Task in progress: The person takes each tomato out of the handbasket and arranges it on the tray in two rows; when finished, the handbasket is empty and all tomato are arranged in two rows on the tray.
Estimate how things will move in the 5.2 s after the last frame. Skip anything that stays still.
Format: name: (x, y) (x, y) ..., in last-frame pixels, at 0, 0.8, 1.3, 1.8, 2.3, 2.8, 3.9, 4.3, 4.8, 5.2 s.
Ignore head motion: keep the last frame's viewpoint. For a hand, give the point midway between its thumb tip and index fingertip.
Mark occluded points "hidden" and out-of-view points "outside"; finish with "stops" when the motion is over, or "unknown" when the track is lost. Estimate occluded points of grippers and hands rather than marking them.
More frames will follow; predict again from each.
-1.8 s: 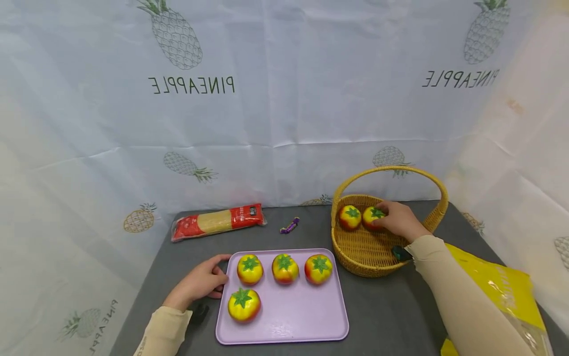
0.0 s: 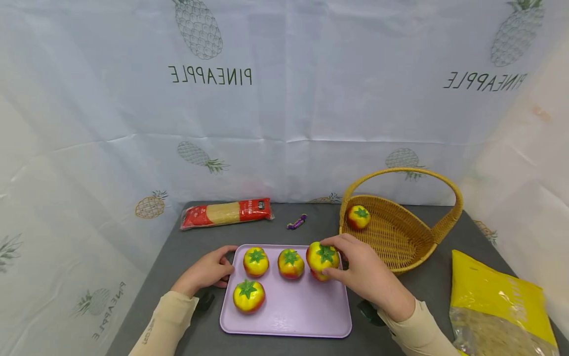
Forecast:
yellow-red tomato: (322, 258) (292, 292) (290, 297) stops
right hand: (323, 262) (292, 299) (289, 302) (289, 304) (288, 305) (287, 305) (294, 293) (302, 285) (350, 236) (367, 219)

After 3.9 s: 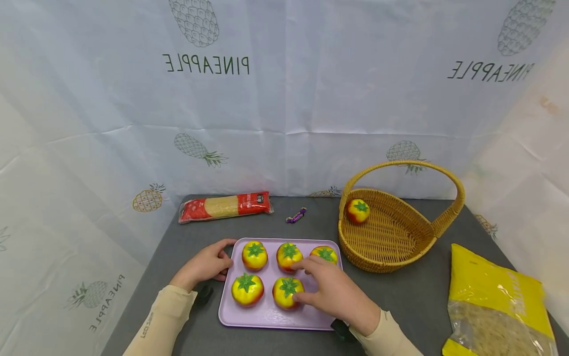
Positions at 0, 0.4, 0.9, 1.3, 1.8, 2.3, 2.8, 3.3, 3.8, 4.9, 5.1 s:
yellow-red tomato: (357, 211) (357, 211) (357, 211) (357, 211) (359, 212) (359, 212) (358, 211) (359, 211) (360, 216) (332, 283) (327, 289)
right hand: (293, 288) (301, 279) (350, 231) (367, 213) (368, 210) (364, 209) (361, 209) (360, 210) (361, 217) (331, 287) (326, 295)

